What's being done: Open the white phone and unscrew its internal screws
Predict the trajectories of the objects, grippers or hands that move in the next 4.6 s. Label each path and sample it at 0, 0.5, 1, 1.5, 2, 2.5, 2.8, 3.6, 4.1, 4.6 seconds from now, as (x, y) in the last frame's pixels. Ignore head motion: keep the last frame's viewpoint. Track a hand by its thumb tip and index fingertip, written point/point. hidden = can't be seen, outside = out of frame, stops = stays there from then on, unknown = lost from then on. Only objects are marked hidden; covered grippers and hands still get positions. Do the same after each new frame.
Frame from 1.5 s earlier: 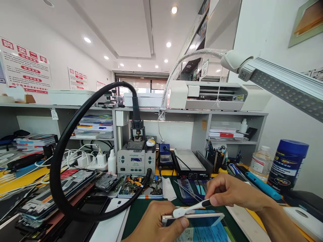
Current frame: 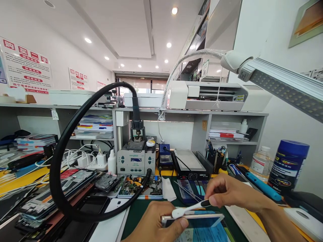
white and black toothbrush: (197, 206) (196, 204) (196, 203) (196, 202) (196, 202) (196, 202) (196, 202) (201, 203) (204, 201) (202, 200)
left hand: (185, 218)/(182, 225) (185, 219)/(183, 226) (187, 216)/(185, 228) (184, 218)/(183, 222) (187, 216)/(187, 224) (186, 216)/(186, 225) (186, 217)/(186, 224) (183, 219)/(181, 225) (183, 216)/(179, 227) (184, 213)/(181, 208)
right hand: (209, 201)/(207, 205) (209, 202)/(206, 204) (207, 199)/(210, 205) (207, 197)/(211, 202) (208, 200)/(207, 202) (207, 197)/(207, 202) (208, 198)/(208, 202) (212, 199)/(213, 198) (215, 198)/(217, 198) (213, 197)/(214, 196)

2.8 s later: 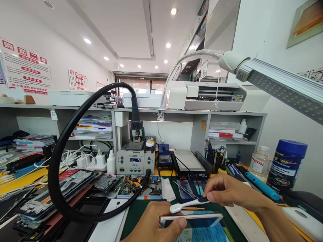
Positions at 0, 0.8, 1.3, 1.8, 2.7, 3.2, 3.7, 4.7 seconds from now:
white and black toothbrush: (195, 202) (199, 202) (203, 201) (200, 199) (197, 201) (197, 203) (197, 207) (198, 203)
left hand: (185, 217)/(185, 224) (182, 219)/(180, 225) (182, 216)/(178, 227) (182, 213)/(180, 208) unknown
right hand: (206, 198)/(207, 202) (210, 199)/(212, 197) (214, 198)/(216, 198) (212, 197)/(212, 196) (207, 197)/(211, 198) (205, 198)/(208, 199) (208, 203)/(210, 203) (208, 199)/(212, 202)

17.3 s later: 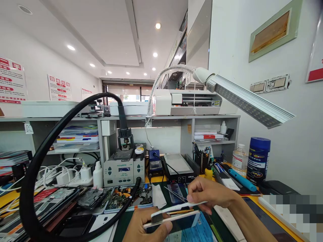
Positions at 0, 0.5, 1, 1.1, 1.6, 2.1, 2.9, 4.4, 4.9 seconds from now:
white and black toothbrush: (179, 206) (180, 203) (183, 204) (183, 203) (184, 200) (185, 201) (185, 201) hidden (186, 199)
right hand: (187, 200)/(197, 206) (188, 197)/(196, 203) (190, 197)/(199, 203) (190, 198)/(198, 204) (188, 194)/(197, 201) (188, 194)/(199, 200) (187, 193)/(198, 199) unknown

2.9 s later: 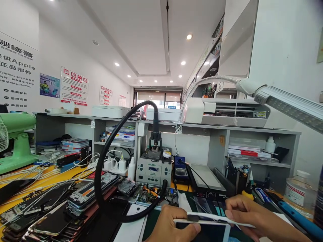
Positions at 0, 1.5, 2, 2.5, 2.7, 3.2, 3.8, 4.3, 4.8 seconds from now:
white and black toothbrush: (220, 218) hidden (221, 217) (212, 214) (215, 217) (215, 218) (213, 214) (210, 213) (211, 218)
left hand: (195, 225)/(186, 232) (198, 230)/(188, 236) (200, 228)/(193, 237) (200, 226)/(195, 236) (199, 224)/(195, 234) (199, 224)/(195, 236) (199, 224)/(194, 235) (196, 225)/(193, 231) (199, 226)/(191, 237)

